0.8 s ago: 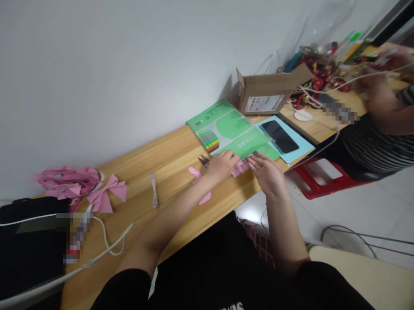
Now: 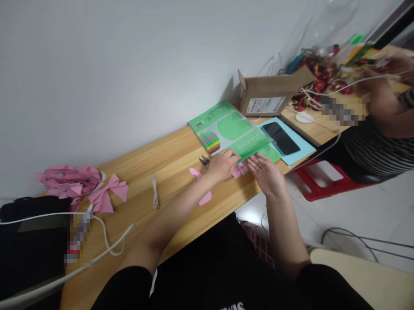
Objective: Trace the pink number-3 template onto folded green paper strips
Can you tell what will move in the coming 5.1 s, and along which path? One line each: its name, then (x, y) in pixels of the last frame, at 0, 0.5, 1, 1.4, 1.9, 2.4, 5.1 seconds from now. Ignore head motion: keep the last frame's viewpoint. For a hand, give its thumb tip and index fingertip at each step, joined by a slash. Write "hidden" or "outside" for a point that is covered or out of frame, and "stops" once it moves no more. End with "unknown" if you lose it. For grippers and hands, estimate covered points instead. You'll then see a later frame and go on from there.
left hand: (234, 162)/(239, 160) (235, 161)/(239, 161) (236, 166)/(236, 161) (236, 169)/(238, 159) (242, 164)/(238, 156) (228, 168)/(234, 161) (242, 170)/(241, 161)
right hand: (256, 160)/(257, 154) (253, 160)/(255, 155) (242, 153)/(248, 155) (246, 155)/(252, 151) (252, 158)/(260, 151) (254, 155)/(270, 146) unknown

